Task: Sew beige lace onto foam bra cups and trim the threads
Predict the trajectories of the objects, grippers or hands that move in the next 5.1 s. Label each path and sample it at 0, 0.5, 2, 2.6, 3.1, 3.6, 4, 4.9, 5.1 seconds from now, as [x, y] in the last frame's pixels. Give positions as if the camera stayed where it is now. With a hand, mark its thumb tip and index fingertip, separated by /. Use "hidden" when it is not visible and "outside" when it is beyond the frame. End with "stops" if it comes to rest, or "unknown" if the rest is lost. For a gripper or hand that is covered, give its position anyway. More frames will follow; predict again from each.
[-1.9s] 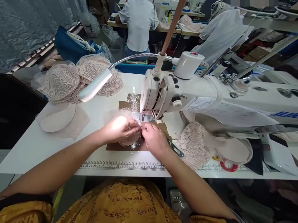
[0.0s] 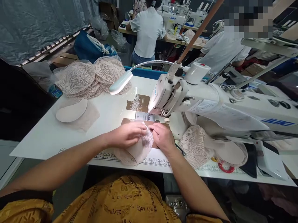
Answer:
foam bra cup with beige lace: [135, 145] [137, 141] [130, 129] [131, 129] [131, 128] [130, 128] [131, 128] [130, 114] [130, 112]
left hand: [138, 137]/[148, 137] [143, 130]/[149, 124] [141, 131]/[140, 134] [146, 139]/[148, 137] [146, 138]/[148, 136] unknown
right hand: [155, 129]/[147, 127] [153, 129]/[147, 125] [151, 141]/[145, 137] [153, 144]/[146, 140] [156, 140]/[148, 134] [156, 140]/[148, 135] [154, 138]/[148, 137] [153, 128]/[147, 123] [154, 128]/[147, 121]

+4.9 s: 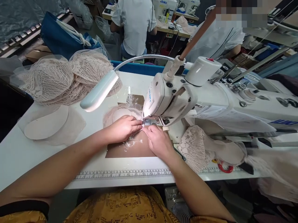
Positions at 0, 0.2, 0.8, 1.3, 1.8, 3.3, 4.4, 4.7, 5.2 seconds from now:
foam bra cup with beige lace: [122, 119] [122, 117] [122, 117] [129, 145] [127, 139] [128, 123] [127, 123] stops
left hand: [136, 130]/[144, 128] [135, 126]/[144, 124] [134, 124]/[138, 120] [140, 134]/[142, 128] [138, 132]/[143, 127] [139, 130]/[144, 126] [139, 134]/[144, 129] [139, 135]/[140, 131] [140, 134]/[144, 128]

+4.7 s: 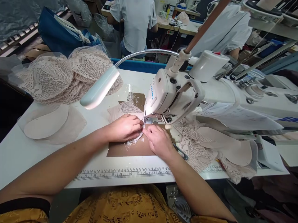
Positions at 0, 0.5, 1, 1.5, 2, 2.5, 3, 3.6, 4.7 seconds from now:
foam bra cup with beige lace: [128, 121] [126, 121] [126, 121] [125, 121] [123, 119] [123, 117] [120, 109] [110, 109] [110, 109]
foam bra cup with beige lace: [48, 123] [48, 123] [48, 123] [48, 123] [48, 123] [48, 123] [48, 123] [52, 130] [133, 149]
left hand: [141, 133]/[142, 130] [141, 133]/[145, 127] [140, 132]/[140, 128] [142, 133]/[144, 130] [140, 130]/[144, 125] [140, 129]/[144, 125] [134, 117]/[138, 113] [68, 111]/[55, 109] [133, 122]/[136, 120]
right hand: [150, 134]/[142, 131] [151, 133]/[143, 131] [153, 132]/[146, 125] [150, 134]/[143, 131] [150, 132]/[143, 128] [149, 132]/[143, 126] [148, 132]/[143, 128] [148, 134]/[143, 130] [146, 140]/[145, 143]

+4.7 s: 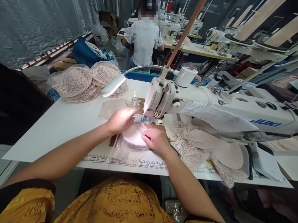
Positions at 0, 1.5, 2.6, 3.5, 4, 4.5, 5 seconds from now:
foam bra cup with beige lace: [131, 140] [131, 132] [130, 134] [129, 133] [129, 127] [128, 126] [130, 124]
left hand: [134, 119]/[136, 118] [134, 129]/[143, 121] [139, 128]/[145, 121] [139, 130]/[140, 128] [137, 124]/[140, 123] [138, 128]/[143, 126] [127, 120]/[123, 122]
right hand: [143, 135]/[143, 139] [147, 128]/[145, 125] [146, 128]/[144, 124] [149, 131]/[143, 130] [149, 129]/[144, 124] [147, 130]/[142, 127] [138, 138]/[137, 134]

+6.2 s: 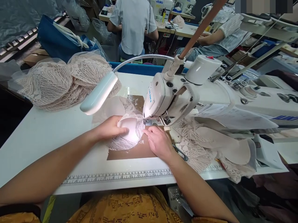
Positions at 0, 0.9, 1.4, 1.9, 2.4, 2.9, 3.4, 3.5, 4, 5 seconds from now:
foam bra cup with beige lace: [128, 131] [130, 129] [130, 127] [130, 126] [128, 124] stops
left hand: [130, 130]/[131, 125] [132, 128]/[133, 123] [131, 127]/[130, 124] [130, 130]/[129, 125] [108, 150]/[100, 151] [140, 135]/[144, 134] [138, 133]/[144, 130] [139, 133]/[144, 129] [139, 135]/[145, 129] [139, 134]/[144, 124]
right hand: [151, 136]/[142, 131] [151, 134]/[144, 127] [151, 134]/[142, 129] [151, 133]/[143, 127] [153, 134]/[144, 130] [150, 136]/[142, 131] [152, 134]/[144, 130] [151, 133]/[144, 129] [151, 136]/[143, 132] [149, 141]/[143, 139]

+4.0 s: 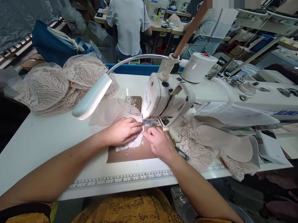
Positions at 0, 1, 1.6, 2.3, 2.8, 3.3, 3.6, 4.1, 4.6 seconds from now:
foam bra cup with beige lace: [127, 126] [127, 124] [127, 123] [125, 120] [124, 118] [131, 133] stops
left hand: [138, 136]/[144, 130] [139, 135]/[143, 125] [138, 133]/[144, 127] [135, 128]/[144, 124] [134, 127]/[139, 121] [131, 157]/[136, 147] [133, 143]/[131, 148] [136, 133]/[130, 136] [135, 143]/[135, 143]
right hand: [151, 137]/[142, 133] [148, 142]/[142, 141] [148, 139]/[143, 137] [152, 134]/[143, 128] [151, 134]/[144, 128] [153, 133]/[146, 127] [153, 134]/[146, 128] [143, 136]/[142, 137] [146, 143]/[148, 149]

